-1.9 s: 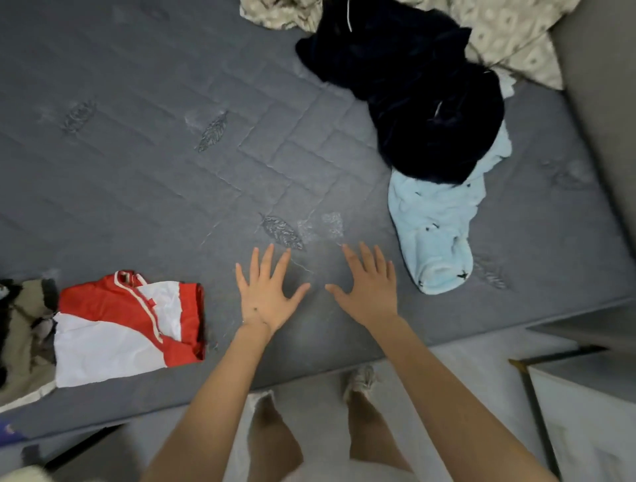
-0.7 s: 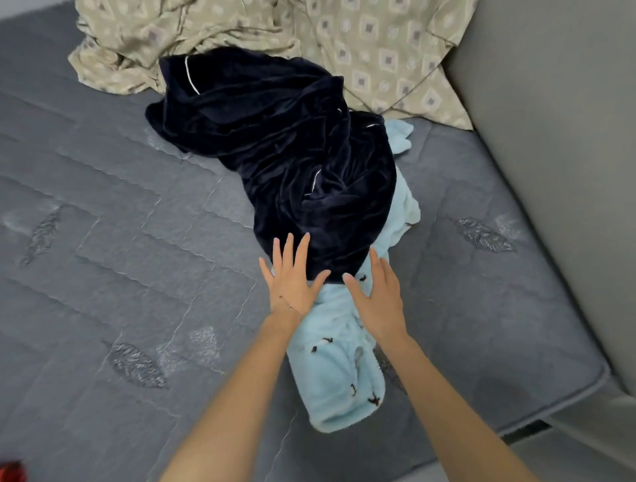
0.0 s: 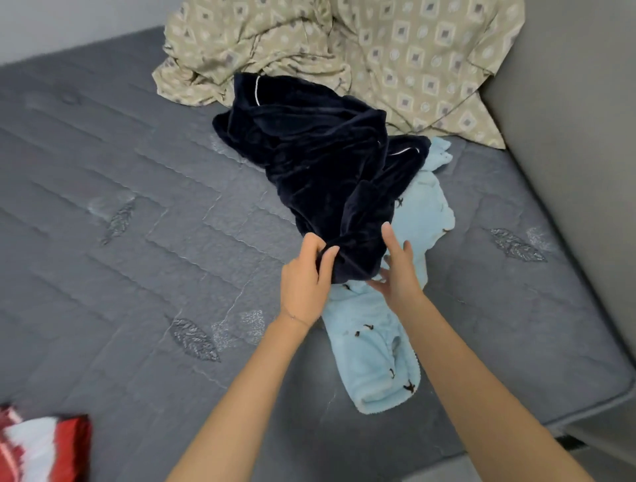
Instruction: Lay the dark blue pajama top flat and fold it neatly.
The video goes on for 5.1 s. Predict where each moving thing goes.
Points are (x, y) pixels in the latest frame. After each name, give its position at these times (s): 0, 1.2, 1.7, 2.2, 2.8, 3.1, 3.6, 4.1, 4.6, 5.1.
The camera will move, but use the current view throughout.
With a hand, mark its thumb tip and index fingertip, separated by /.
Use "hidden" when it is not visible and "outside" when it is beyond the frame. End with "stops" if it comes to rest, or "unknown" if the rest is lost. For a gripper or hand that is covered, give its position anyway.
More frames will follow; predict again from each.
dark blue pajama top: (328, 169) (155, 341) (159, 352) (79, 387) (30, 434) (32, 429) (62, 437) (85, 439) (101, 427) (82, 398)
left hand: (332, 245)/(322, 258) outside outside outside outside outside outside outside outside outside
right hand: (381, 226)/(406, 240) outside outside/(142, 422) outside outside outside outside/(31, 447) (71, 476)/outside (92, 459)/outside outside/(22, 443)

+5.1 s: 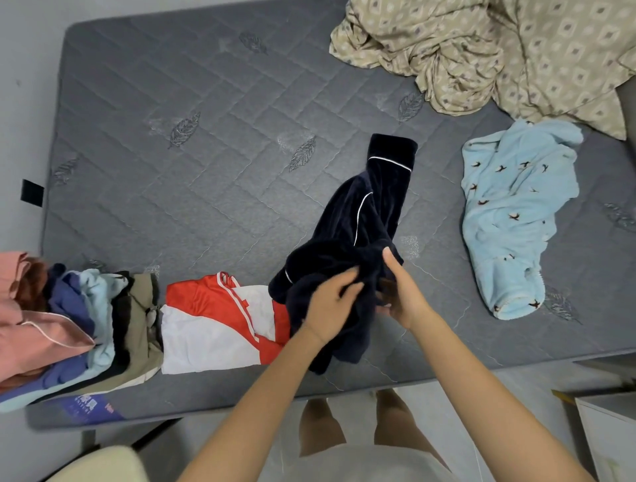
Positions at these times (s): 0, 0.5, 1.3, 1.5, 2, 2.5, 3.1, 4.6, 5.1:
dark blue pajama top: (343, 260) (372, 273) (379, 271) (388, 268) (386, 267) (370, 281) (321, 259) (306, 256) (291, 254)
left hand: (356, 284)/(356, 268) (345, 306)/(352, 295) (347, 268)/(338, 258) (385, 269)/(382, 254) (377, 294)/(377, 282) (324, 293)/(333, 274) (212, 250)/(207, 250) (256, 243)/(253, 249) unknown
right hand: (376, 252)/(365, 263) (436, 285)/(429, 279) (434, 275)/(449, 264) (399, 249)/(417, 236) (413, 253)/(404, 246) (375, 266)/(363, 276) (363, 305)/(382, 283) (321, 289)/(334, 308) (320, 295)/(328, 310)

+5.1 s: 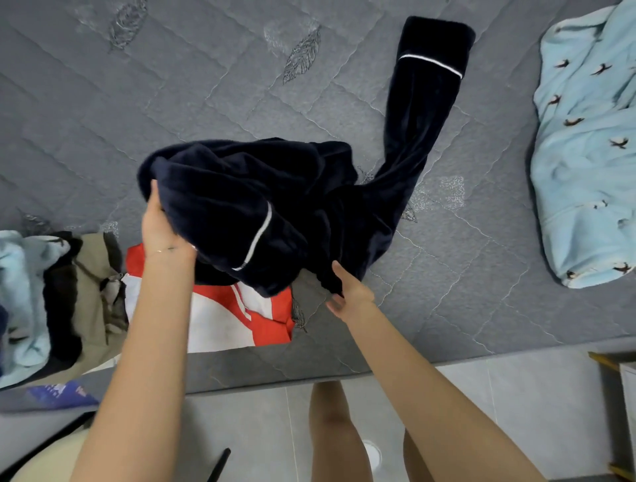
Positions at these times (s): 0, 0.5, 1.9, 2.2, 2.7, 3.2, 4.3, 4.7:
dark blue pajama top: (288, 204) (281, 216) (244, 182) hidden hidden hidden (419, 182) (402, 194)
right hand: (330, 262)/(341, 280) (338, 259)/(345, 260) (466, 133)/(469, 123) unknown

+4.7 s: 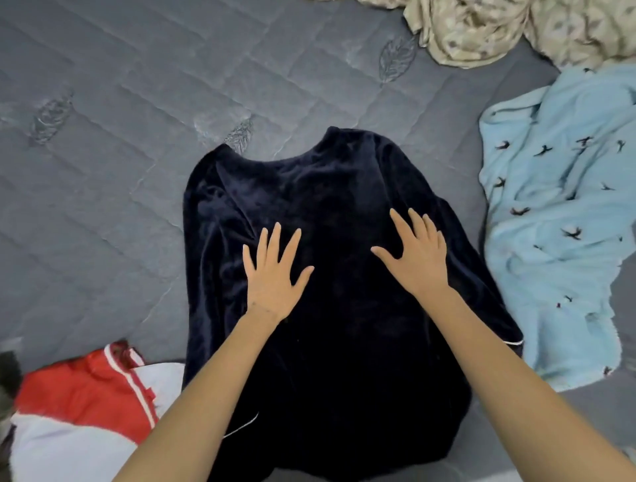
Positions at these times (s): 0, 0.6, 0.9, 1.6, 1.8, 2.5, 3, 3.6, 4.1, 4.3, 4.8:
dark blue pajama top: (338, 308) (338, 308) (346, 296) (391, 270) (416, 264) (446, 258) (426, 259) (486, 261) (411, 282) (375, 287) (333, 283)
left hand: (309, 264)/(294, 228) (425, 265)/(424, 231) (426, 246)/(451, 225) (510, 178)/(526, 175) (508, 170)/(529, 172) (576, 190)/(578, 195) (607, 292)/(631, 253) outside (580, 208)/(609, 188) (478, 173)/(474, 166) (279, 183)/(276, 180)
right hand: (374, 245)/(395, 209) (478, 276)/(494, 260) (468, 281)/(469, 276) (510, 273)/(509, 281) (581, 254)/(573, 270) (624, 271)/(615, 274) (622, 286)/(621, 282) outside (606, 204)/(602, 182) (504, 178)/(500, 201) (373, 180)/(376, 176)

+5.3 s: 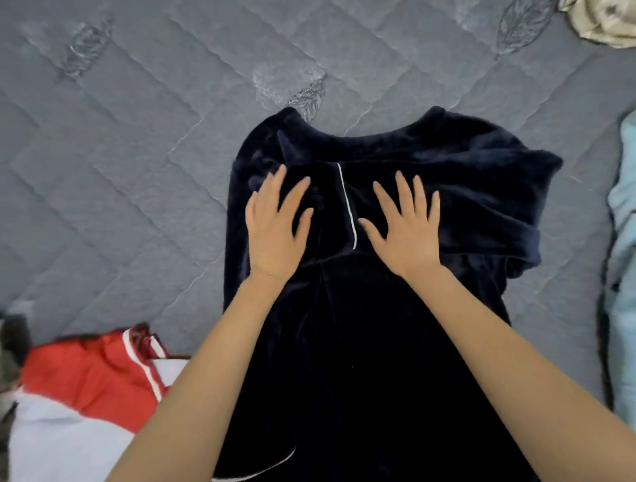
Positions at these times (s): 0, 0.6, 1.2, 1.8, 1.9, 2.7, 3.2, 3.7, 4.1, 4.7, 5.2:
dark blue pajama top: (373, 298) (373, 298) (373, 298) (365, 334) (360, 340) (295, 347) (331, 331) (364, 311) (375, 308) (389, 300) (389, 296)
left hand: (305, 206)/(299, 174) (282, 302)/(271, 259) (209, 455)/(184, 440) outside (123, 479)/outside outside (114, 319)/(144, 299) (195, 300)/(188, 262) (182, 244)/(186, 251) (288, 179)/(282, 185) (376, 198)/(374, 161)
right hand: (364, 219)/(381, 183) (297, 307)/(309, 254) (254, 457)/(270, 384) (222, 446)/(226, 403) (183, 459)/(190, 409) (101, 383)/(137, 332) (104, 364)/(148, 294) (275, 269)/(260, 253) (402, 205)/(396, 194) (516, 169)/(513, 176) (479, 187)/(516, 145)

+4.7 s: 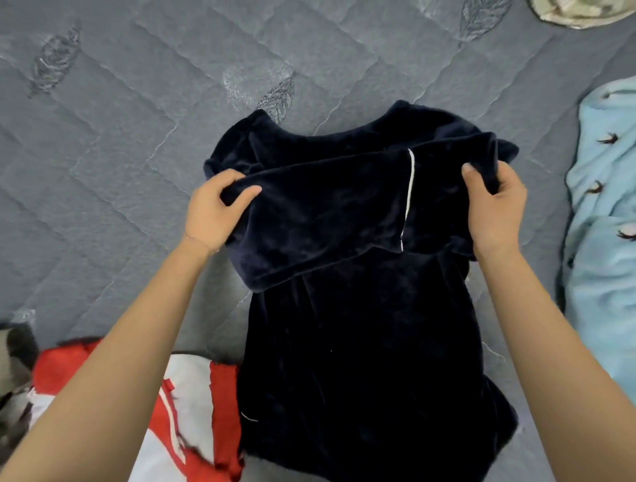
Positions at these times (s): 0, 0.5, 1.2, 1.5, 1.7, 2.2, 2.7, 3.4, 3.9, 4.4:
dark blue pajama top: (363, 288) (366, 284) (363, 279) (363, 279) (363, 279) (361, 289) (365, 306) (362, 303) (360, 309) (360, 308)
left hand: (259, 185)/(254, 190) (344, 196)/(341, 160) (333, 343)/(323, 303) (307, 398)/(294, 363) (267, 395)/(240, 375) (294, 453)/(285, 401) (269, 442)/(263, 416) (271, 477)/(262, 448) (213, 443)/(207, 448) (228, 471)/(220, 461)
right hand: (467, 163)/(464, 170) (439, 180)/(471, 138) (397, 316)/(414, 271) (424, 380)/(438, 338) (447, 387)/(472, 348) (445, 449)/(452, 398) (488, 433)/(476, 428) (469, 460)/(475, 450) (508, 431)/(509, 437) (465, 469)/(478, 449)

